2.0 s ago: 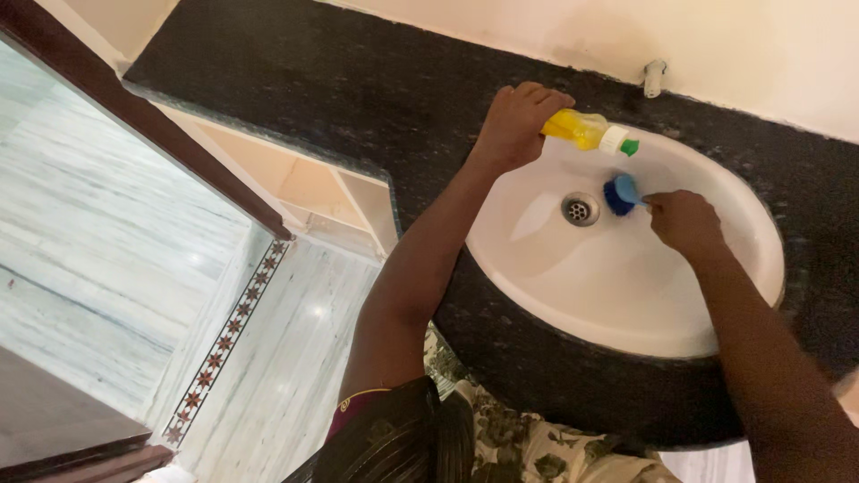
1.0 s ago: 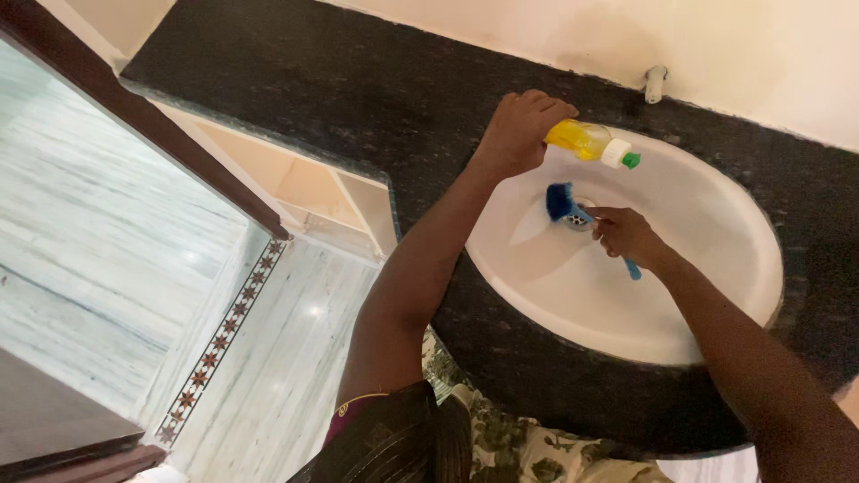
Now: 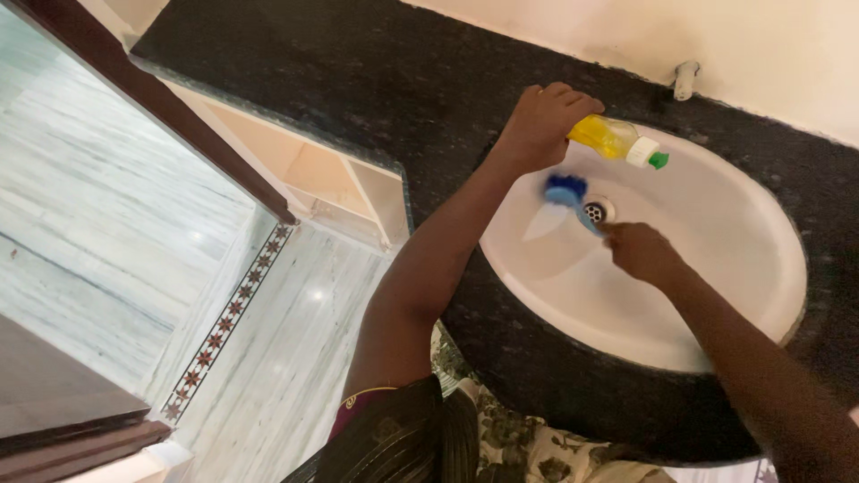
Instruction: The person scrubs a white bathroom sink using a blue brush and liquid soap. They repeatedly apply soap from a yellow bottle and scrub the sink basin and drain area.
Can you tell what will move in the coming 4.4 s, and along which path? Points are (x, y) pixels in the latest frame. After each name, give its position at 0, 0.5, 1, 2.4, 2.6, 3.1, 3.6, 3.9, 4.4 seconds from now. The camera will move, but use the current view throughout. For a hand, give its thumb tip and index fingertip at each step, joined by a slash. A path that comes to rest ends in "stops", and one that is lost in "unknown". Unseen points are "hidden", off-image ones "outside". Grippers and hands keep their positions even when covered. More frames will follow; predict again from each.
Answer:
blue scrub brush: (588, 220) (549, 253) (551, 221) (569, 253) (581, 217) (685, 243) (702, 254) (643, 309) (714, 286)
left hand: (564, 128)/(597, 106) (562, 129)/(596, 109) (564, 137)/(599, 116) (568, 132)/(600, 108) (564, 137)/(593, 113) (567, 140)/(602, 121) (562, 142)/(597, 128) stops
right hand: (613, 246)/(600, 234) (593, 275)/(576, 268) (586, 248)/(570, 228) (591, 269)/(578, 245) (599, 239)/(590, 229) (693, 266)/(693, 252) (702, 285)/(694, 270) (692, 327)/(670, 303) (727, 314)/(706, 294)

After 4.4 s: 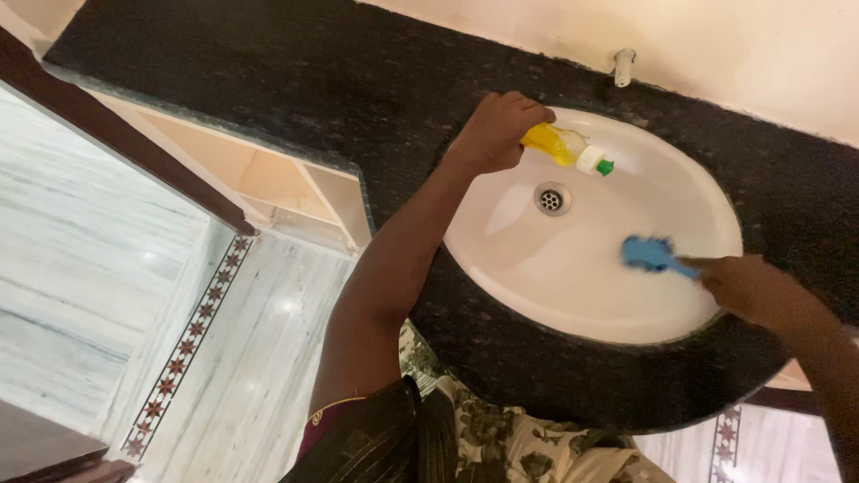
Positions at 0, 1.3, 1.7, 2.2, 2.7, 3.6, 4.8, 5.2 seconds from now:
blue scrub brush: (675, 266) (554, 205) (557, 209) (529, 239) (525, 240) (590, 188) (528, 241) (528, 230)
left hand: (518, 140)/(549, 120) (525, 135)/(554, 110) (525, 126)/(552, 104) (519, 127)/(543, 102) (520, 133)/(545, 108) (527, 133)/(551, 115) (516, 140)/(546, 117) (515, 146)/(547, 123)
right hand: (689, 292)/(668, 273) (570, 222)/(557, 203) (579, 212)/(568, 207) (557, 249)/(539, 237) (559, 245)/(541, 237) (606, 203)/(596, 188) (561, 240)/(541, 233) (561, 233)/(542, 224)

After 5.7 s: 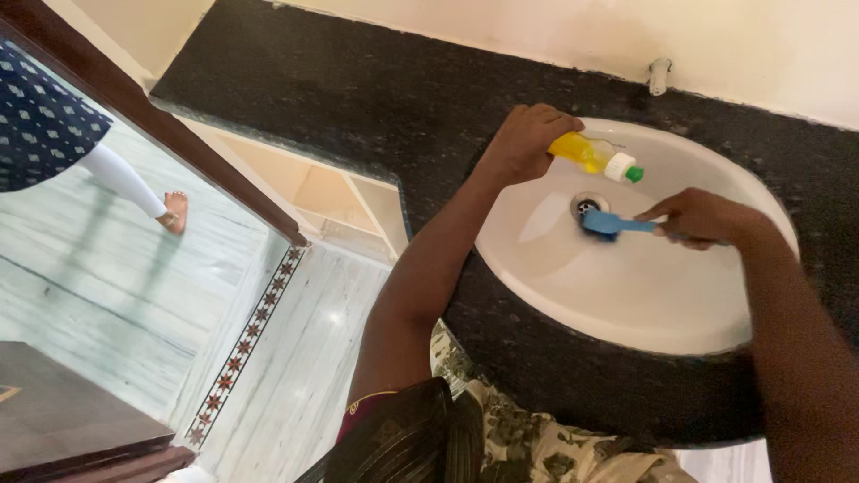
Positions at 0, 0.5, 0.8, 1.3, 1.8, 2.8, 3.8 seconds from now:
yellow liquid soap bottle: (585, 153) (583, 159) (576, 156) (567, 151) (568, 149) (565, 151) (584, 143)
blue scrub brush: (634, 225) (657, 243) (553, 246) (571, 205) (586, 199) (661, 198) (686, 223)
left hand: (546, 150)/(577, 128) (545, 154)/(576, 134) (548, 156)/(572, 130) (545, 156)/(564, 128) (541, 159)/(563, 128) (527, 149)/(554, 127) (543, 145)/(570, 120)
right hand: (665, 234)/(643, 223) (689, 246)/(676, 240) (590, 254)/(572, 244) (605, 218)/(585, 202) (611, 212)/(590, 196) (680, 207)/(663, 195) (693, 240)/(678, 233)

